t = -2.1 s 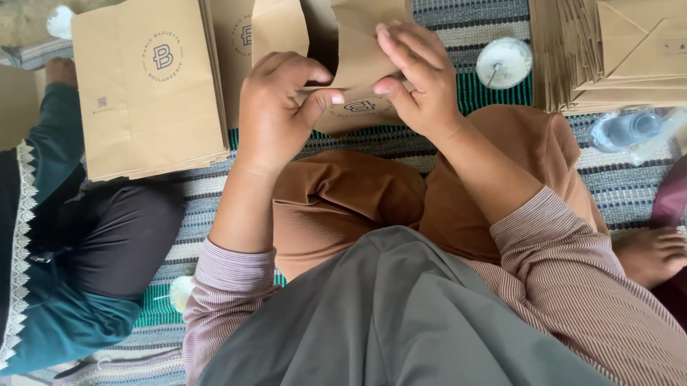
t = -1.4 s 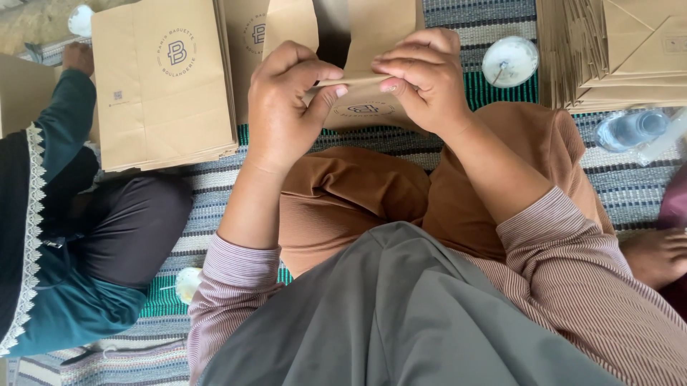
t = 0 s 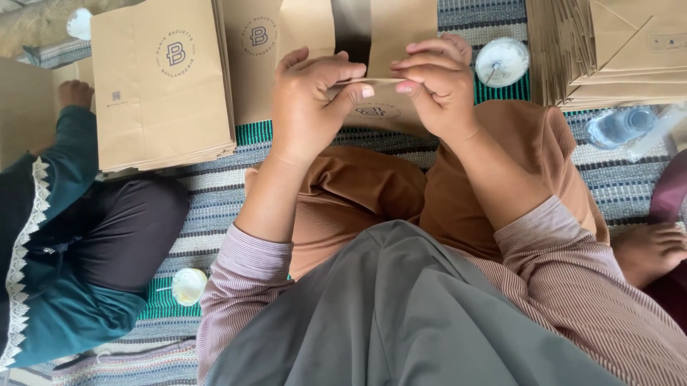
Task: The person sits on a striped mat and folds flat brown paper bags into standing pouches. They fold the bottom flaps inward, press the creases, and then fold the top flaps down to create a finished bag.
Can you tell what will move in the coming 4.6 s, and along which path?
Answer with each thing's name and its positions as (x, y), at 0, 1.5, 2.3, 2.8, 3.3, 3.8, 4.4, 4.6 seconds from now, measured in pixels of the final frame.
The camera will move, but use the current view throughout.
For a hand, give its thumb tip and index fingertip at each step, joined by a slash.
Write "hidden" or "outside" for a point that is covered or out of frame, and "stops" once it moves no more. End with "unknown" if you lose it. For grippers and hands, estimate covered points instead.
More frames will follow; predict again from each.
brown paper bag with logo: (363, 54) (363, 58) (349, 48) (401, 49) (403, 54) (407, 61) (404, 64) (401, 57)
left hand: (369, 86)/(363, 74) (280, 37)/(280, 41) (398, 131)/(376, 96) (347, 103)/(317, 72) (359, 102)/(365, 87) (355, 104)/(361, 101) (363, 103)/(366, 85) (352, 93)/(346, 57)
right hand: (396, 84)/(392, 79) outside (410, 17)/outside (433, 69)/(486, 4) (450, 70)/(450, 62) (467, 73)/(469, 79) (459, 78)/(458, 79) (447, 69)/(446, 52)

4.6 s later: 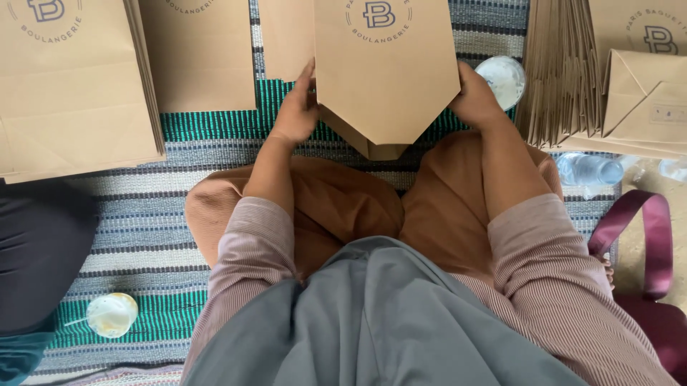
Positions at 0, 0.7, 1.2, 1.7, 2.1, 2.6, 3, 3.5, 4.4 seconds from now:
brown paper bag with logo: (386, 64) (383, 66) (387, 67) (383, 67) (376, 52) (375, 63) (382, 64) (391, 56) (397, 49)
left hand: (323, 103)/(318, 54) (332, 86)/(329, 50) (322, 72)/(323, 47) (328, 108)/(329, 86) (312, 99)/(325, 99) (325, 117)/(322, 117) (325, 108)/(329, 101) (337, 93)/(335, 78) (334, 93)/(333, 87)
right hand: (438, 88)/(437, 64) (435, 70)/(433, 63) (457, 44)/(438, 52) (430, 95)/(427, 78) (429, 80)/(419, 70) (422, 101)/(416, 89) (438, 93)/(432, 89) (451, 76)/(452, 79) (453, 78)/(458, 81)

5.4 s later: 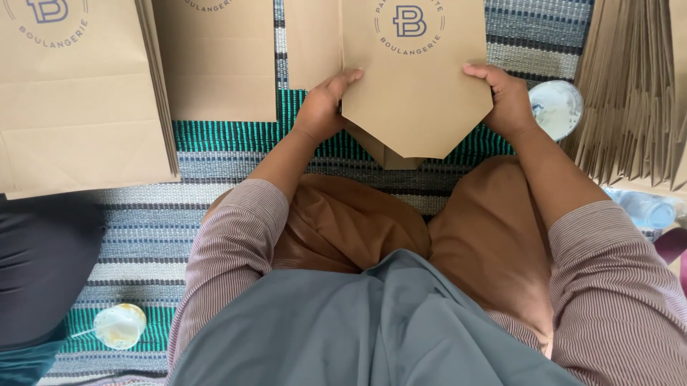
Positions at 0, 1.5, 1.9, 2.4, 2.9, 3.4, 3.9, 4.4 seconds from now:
brown paper bag with logo: (414, 71) (413, 75) (410, 76) (410, 82) (411, 86) (408, 77) (401, 83) (398, 85)
left hand: (355, 111)/(359, 70) (359, 114)/(375, 64) (349, 134)/(379, 82) (352, 123)/(367, 81) (358, 113)/(364, 77) (366, 95)/(351, 65) (349, 114)/(359, 87) (347, 129)/(363, 97)
right hand: (465, 97)/(468, 66) (464, 113)/(470, 50) (467, 116)/(450, 75) (461, 118)/(450, 83) (456, 114)/(453, 92) (458, 85)/(481, 45) (457, 104)/(453, 82) (462, 123)/(444, 96)

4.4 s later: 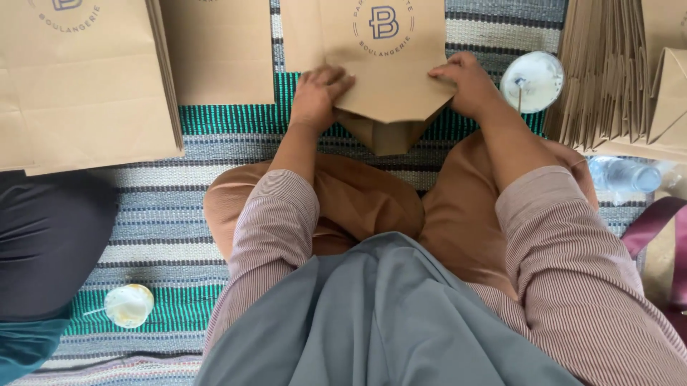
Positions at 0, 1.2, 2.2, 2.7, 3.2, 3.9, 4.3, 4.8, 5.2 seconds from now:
brown paper bag with logo: (386, 62) (398, 84) stops
left hand: (339, 108)/(353, 74) (355, 92)/(340, 95) (355, 133)/(363, 101) (341, 115)/(358, 97) (342, 106)/(350, 89) (345, 78)/(329, 58) (344, 89)/(334, 91) (359, 101)/(339, 101) (357, 87)/(344, 90)
right hand: (450, 98)/(431, 72) (437, 93)/(442, 76) (445, 127)/(435, 92) (453, 116)/(436, 91) (452, 107)/(441, 90) (439, 75)/(457, 70) (439, 76)/(458, 69) (437, 80)/(458, 75) (435, 82)/(458, 74)

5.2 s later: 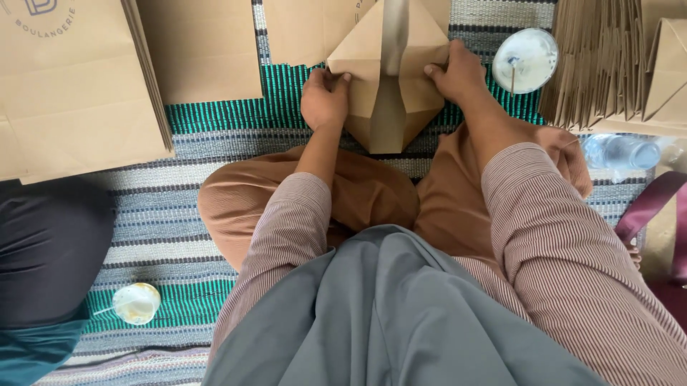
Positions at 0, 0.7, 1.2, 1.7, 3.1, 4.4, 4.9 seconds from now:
brown paper bag with logo: (389, 64) (386, 63) (384, 57) (383, 56) (382, 60) (392, 61) (396, 76)
left hand: (346, 74)/(333, 78) (331, 77)/(325, 67) (346, 72)/(325, 66) (346, 70)/(322, 67) (347, 70)/(321, 64) (349, 78)/(336, 72) (336, 106)/(349, 100)
right hand: (427, 65)/(451, 54) (432, 61)/(453, 57) (431, 65)/(448, 71) (435, 59)/(449, 68) (434, 68)/(444, 71) (441, 78)/(467, 51) (464, 111)/(442, 97)

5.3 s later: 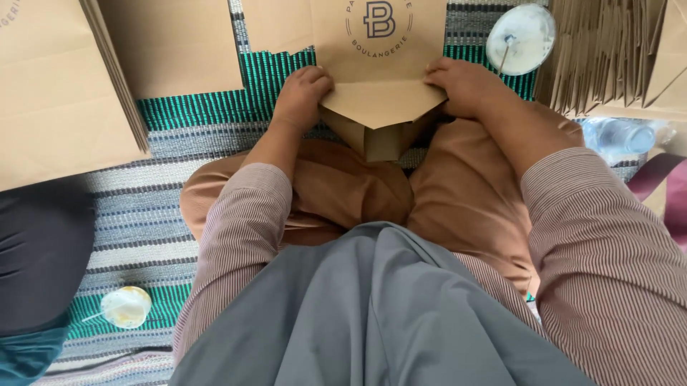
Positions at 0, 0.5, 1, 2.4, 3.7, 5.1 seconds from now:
left hand: (321, 101)/(333, 87) (322, 104)/(329, 89) (326, 72)/(314, 51) (395, 92)/(390, 53) (335, 91)/(331, 79) (323, 78)/(321, 77)
right hand: (446, 111)/(424, 82) (446, 106)/(425, 84) (425, 65)/(443, 45) (397, 79)/(393, 58) (334, 106)/(334, 68) (332, 112)/(334, 68)

